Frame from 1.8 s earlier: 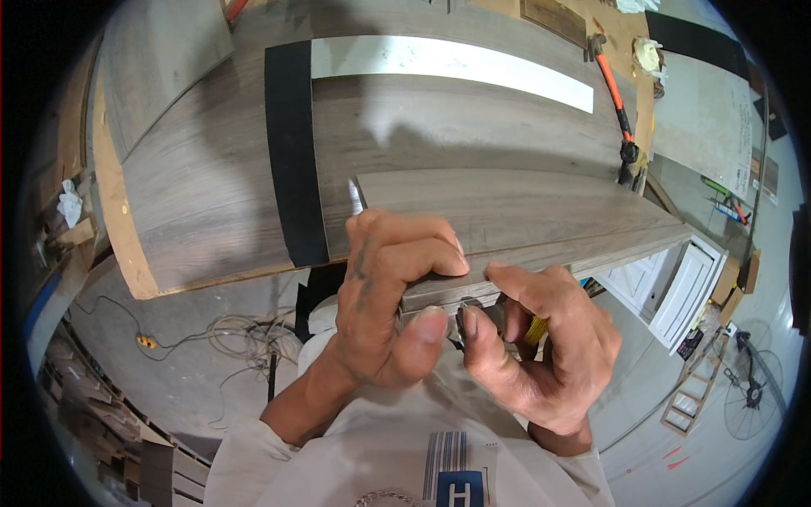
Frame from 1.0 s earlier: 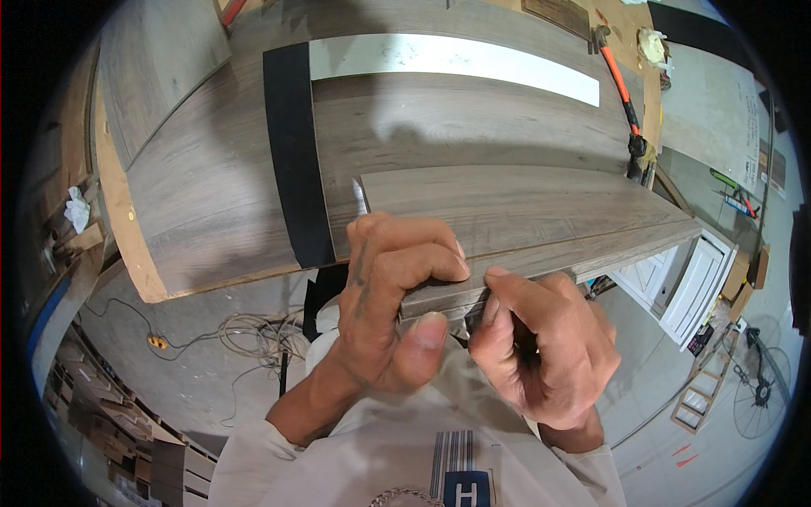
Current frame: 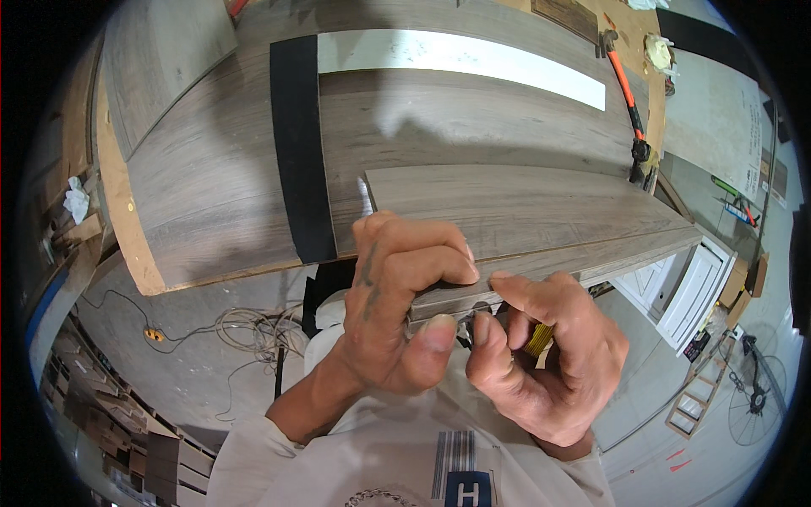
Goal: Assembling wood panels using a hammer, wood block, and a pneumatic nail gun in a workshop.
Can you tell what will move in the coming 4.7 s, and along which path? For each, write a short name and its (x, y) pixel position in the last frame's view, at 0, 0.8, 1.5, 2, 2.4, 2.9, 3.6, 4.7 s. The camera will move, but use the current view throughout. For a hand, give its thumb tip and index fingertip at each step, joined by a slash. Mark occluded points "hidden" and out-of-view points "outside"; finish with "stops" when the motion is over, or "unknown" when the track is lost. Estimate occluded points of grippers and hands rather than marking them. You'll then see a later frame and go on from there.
grey wood door panel: (535, 233) (531, 231) (535, 232) (540, 230) (582, 232) (590, 210) (539, 253) (517, 281)
orange-handled claw hammer: (623, 84) (623, 84) (623, 84) (623, 84) (623, 84) (608, 68) (693, 269) (626, 364)
yellow-handled cutting pliers: (535, 338) (540, 335) (536, 333) (543, 327) (658, 196) (635, 161) hidden hidden
left hand: (453, 322)/(460, 269) (452, 318)/(461, 267) (454, 316)/(462, 267) (457, 312)/(463, 263) (446, 291)/(430, 244) (413, 282)/(368, 248) (393, 234)/(430, 213) (421, 233)/(444, 211)
right hand: (482, 315)/(504, 293) (487, 315)/(502, 292) (483, 315)/(500, 291) (494, 317)/(507, 284) (699, 202)/(683, 192) (595, 61)/(594, 52) (652, 230)/(627, 202) (620, 268)/(602, 219)

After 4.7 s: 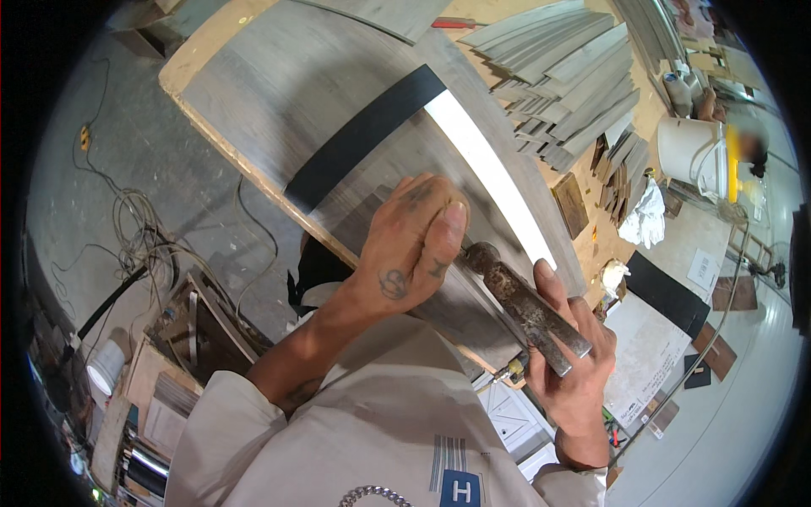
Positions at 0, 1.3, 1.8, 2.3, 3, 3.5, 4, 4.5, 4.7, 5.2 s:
grey wood door panel: (471, 289) (479, 284) (471, 292) (442, 298) (431, 300) (497, 312) (498, 295) (497, 293) (491, 298) (492, 283)
orange-handled claw hammer: (551, 327) (572, 321) (503, 264) (496, 264) (492, 268) (551, 248) (507, 226) stops
red-handled metal file: (461, 24) (461, 24) (461, 24) (461, 24) (461, 24) (461, 24) (462, 24) (480, 24) (479, 37) (544, 352)
left hand: (458, 211)/(452, 226) (447, 260)/(449, 227) (440, 257)/(444, 227) (439, 258)/(444, 225) (438, 272)/(436, 219) (449, 249)/(447, 225) (453, 273)/(447, 243) (448, 265)/(442, 240) (443, 257)/(441, 238) (446, 231)/(455, 229)
right hand: (527, 336)/(547, 268) (540, 319)/(580, 299) (467, 276)/(494, 256) (457, 278)/(483, 280) (458, 280)/(483, 275) (531, 250)/(546, 241) (467, 48)/(466, 41) (450, 34)/(462, 36) (459, 39)/(472, 48) (527, 358)/(538, 320)

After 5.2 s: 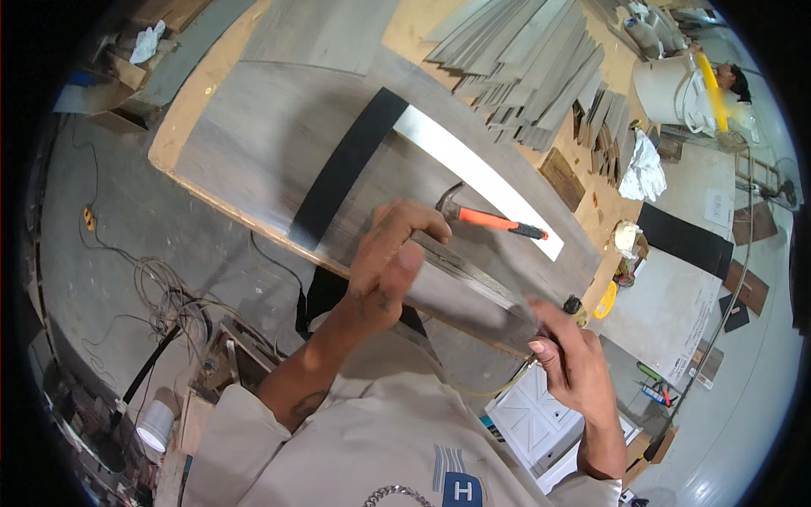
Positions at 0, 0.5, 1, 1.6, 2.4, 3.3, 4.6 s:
grey wood door panel: (475, 279) (470, 284) (473, 285) (477, 289) (493, 298) (493, 291) (517, 317)
red-handled metal file: (539, 332) (505, 311) (505, 311) (531, 312) (506, 318) (509, 309) (433, 364)
left hand: (419, 244)/(436, 237) (466, 304)/(437, 244) (452, 298)/(434, 245) (452, 298)/(433, 255) (426, 293)/(432, 246) (470, 299)/(448, 243) (407, 289)/(448, 271)
right hand: (532, 340)/(534, 302) (526, 349)/(513, 306) (523, 356)/(510, 304) (529, 329)/(530, 304) (503, 337)/(510, 312) (509, 323)/(515, 300) (413, 324)/(431, 315)

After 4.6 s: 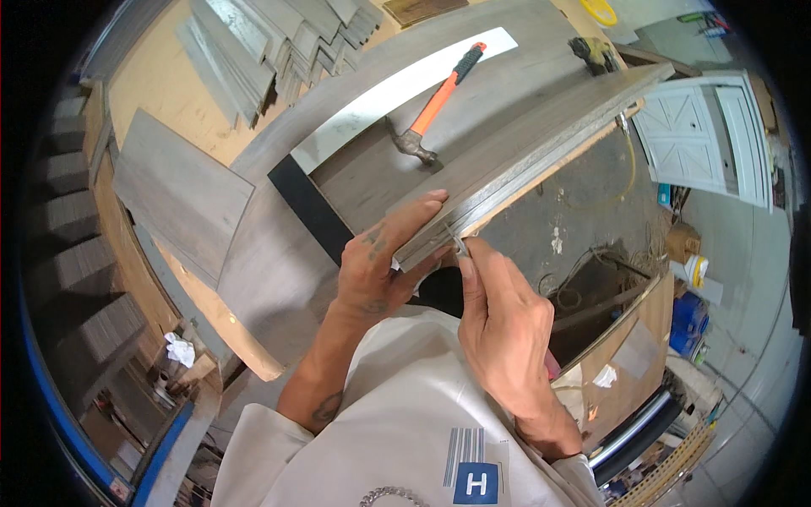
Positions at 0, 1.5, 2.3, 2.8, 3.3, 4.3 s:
grey wood door panel: (532, 146) (523, 151) (516, 150) (520, 150) stops
red-handled metal file: (494, 298) (479, 295) (541, 234) (499, 287) (456, 325) (469, 307)
right hand: (468, 269)/(470, 246) (447, 274)/(457, 277) (521, 214)/(523, 223) (461, 261)/(465, 263) (411, 309)/(418, 302) (431, 278)/(436, 277)

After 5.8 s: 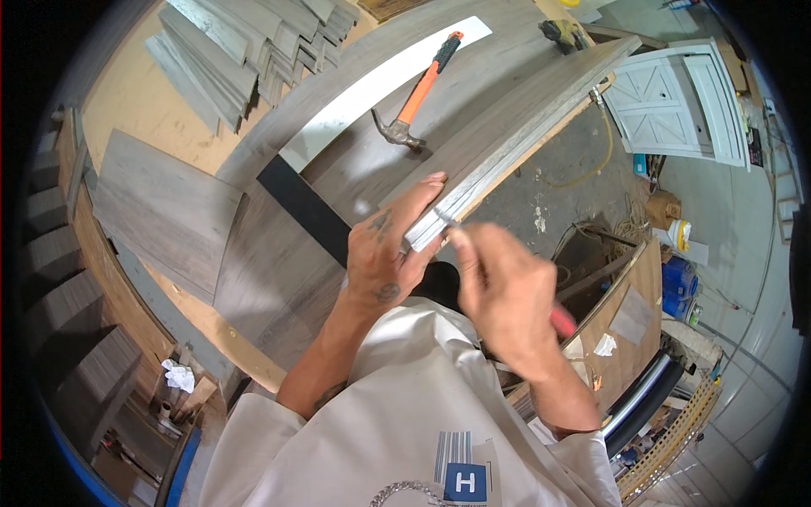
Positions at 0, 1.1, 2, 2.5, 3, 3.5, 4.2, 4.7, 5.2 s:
grey wood door panel: (520, 127) (521, 131) (519, 130) (519, 130) (526, 124) (524, 91) (500, 125) (529, 138) (543, 170)
red-handled metal file: (501, 269) (532, 257) (528, 269) (473, 312) (551, 249) (593, 154) outside stops
left hand: (441, 226)/(436, 184) (445, 230)/(435, 187) (442, 229)/(437, 186) (446, 228)/(436, 184) (439, 222)/(424, 183) (390, 230)/(373, 206) (376, 277)/(355, 280) (396, 284)/(366, 306) (421, 271)/(391, 310)
right hand: (453, 246)/(466, 252) (487, 221)/(493, 226) (482, 235)/(494, 232) (430, 302)/(439, 302) (548, 218)/(542, 206) (594, 112)/(590, 116) (576, 12)/(556, 17) (580, 57)/(563, 70) (490, 62)/(481, 55)

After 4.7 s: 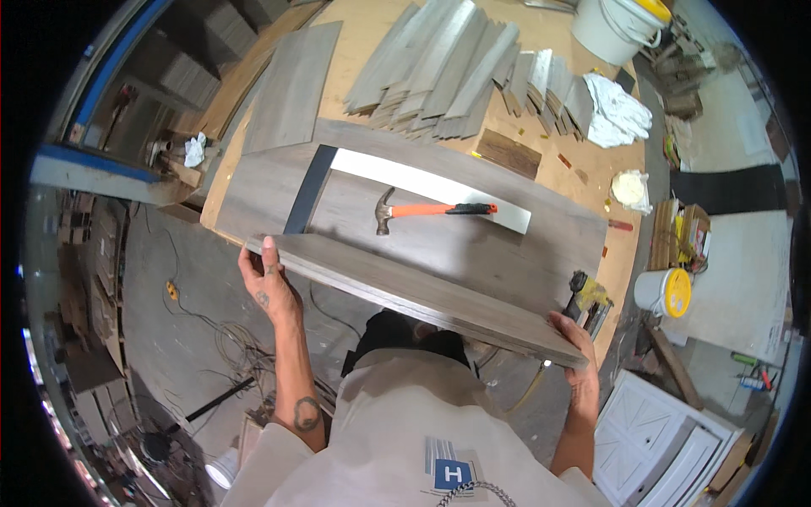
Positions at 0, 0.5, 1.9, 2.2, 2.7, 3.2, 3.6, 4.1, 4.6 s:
grey wood door panel: (424, 298) (385, 306) (431, 290) (437, 292) (432, 302) (420, 299) (413, 281) (430, 257) (421, 251)
orange-handled claw hammer: (428, 209) (428, 209) (428, 209) (428, 209) (428, 209) (433, 211) (512, 238) (503, 308) (403, 255)
left hand: (267, 240)/(256, 235) (278, 250)/(258, 252) (325, 220)/(315, 227) (342, 229)/(319, 216) (350, 257)/(340, 234) (362, 258)/(357, 229) (361, 249)/(358, 220) (367, 214)/(364, 187) (362, 209)/(369, 191)
right hand: (568, 319)/(551, 317) (496, 249)/(505, 242) (528, 321)/(538, 352) (528, 331)/(551, 328) (536, 333)/(554, 348) (429, 223)/(428, 207) (510, 237)/(517, 237) (496, 310)/(506, 313) (395, 266)/(391, 249)

